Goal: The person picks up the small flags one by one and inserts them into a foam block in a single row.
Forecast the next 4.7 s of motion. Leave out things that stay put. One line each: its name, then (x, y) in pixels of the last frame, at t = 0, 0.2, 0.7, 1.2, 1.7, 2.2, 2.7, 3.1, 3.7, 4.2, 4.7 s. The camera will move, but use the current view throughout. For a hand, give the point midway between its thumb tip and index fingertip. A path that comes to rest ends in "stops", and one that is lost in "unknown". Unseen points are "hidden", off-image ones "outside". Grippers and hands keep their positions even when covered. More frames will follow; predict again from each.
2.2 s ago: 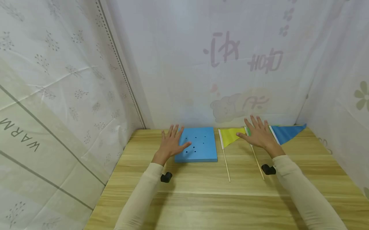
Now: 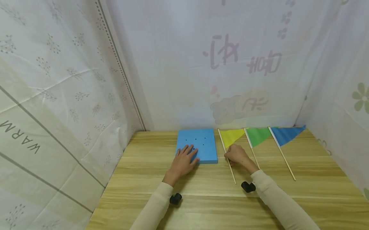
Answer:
yellow pennant flag on a stick: (229, 137) (229, 136) (228, 130) (227, 124) (226, 118) (220, 111) (215, 104) (213, 101) (207, 95) (201, 92) (196, 91)
right hand: (224, 159) (224, 158) (223, 152) (222, 146) (220, 143) (214, 137) (209, 132) (206, 128) (199, 123) (192, 119) (185, 119)

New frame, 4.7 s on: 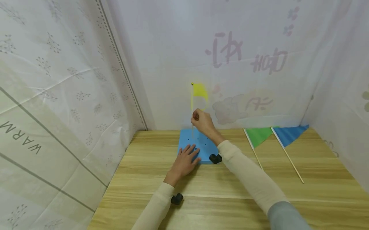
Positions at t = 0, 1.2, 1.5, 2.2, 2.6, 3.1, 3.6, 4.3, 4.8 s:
yellow pennant flag on a stick: (198, 91) (188, 97) (187, 100) stops
right hand: (187, 118) (180, 122) (180, 125) (180, 124) (184, 124) (202, 122) (224, 120) (251, 131) (256, 146)

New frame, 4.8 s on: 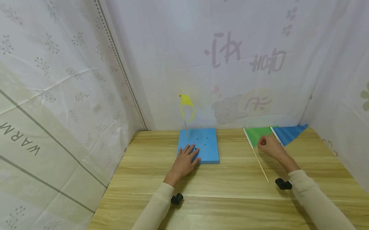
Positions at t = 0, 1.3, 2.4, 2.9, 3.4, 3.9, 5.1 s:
green pennant flag on a stick: (255, 135) (256, 135) (258, 129) (255, 124) (253, 120) (251, 109) (235, 94)
right hand: (255, 146) (254, 157) (253, 150) (252, 145) (250, 141) (245, 135) (227, 121)

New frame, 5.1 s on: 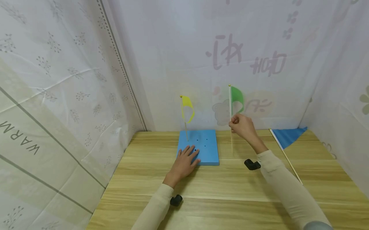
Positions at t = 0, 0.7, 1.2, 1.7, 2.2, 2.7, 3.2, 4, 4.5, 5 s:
green pennant flag on a stick: (236, 95) (223, 91) (215, 91) (207, 94) (201, 97) (199, 101) (199, 103) stops
right hand: (227, 123) (215, 119) (206, 118) (198, 118) (192, 119) (190, 122) (190, 124) (197, 123) (214, 124) (239, 125)

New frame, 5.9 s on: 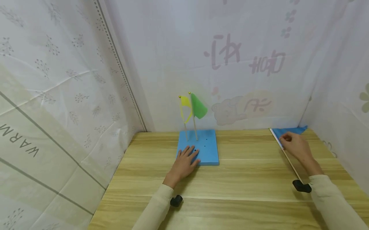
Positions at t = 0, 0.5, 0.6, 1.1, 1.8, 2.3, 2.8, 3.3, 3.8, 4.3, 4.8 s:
blue pennant flag on a stick: (284, 132) (284, 132) (286, 136) (287, 136) (290, 138) (290, 137) (283, 131) (279, 124) (278, 116) (279, 106) (274, 102)
right hand: (277, 139) (285, 157) (285, 157) (287, 159) (286, 160) (285, 158) (280, 155) (276, 149) (273, 144) (270, 139) (264, 133)

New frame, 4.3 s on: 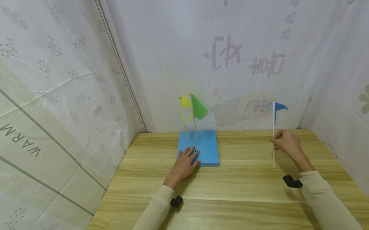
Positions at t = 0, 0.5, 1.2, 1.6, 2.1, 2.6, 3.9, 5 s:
blue pennant flag on a stick: (278, 107) (274, 103) (268, 95) (261, 95) (252, 93) (245, 93) (221, 94) (211, 104)
right hand: (270, 140) (264, 134) (255, 126) (249, 124) (242, 121) (235, 120) (212, 120) (202, 125)

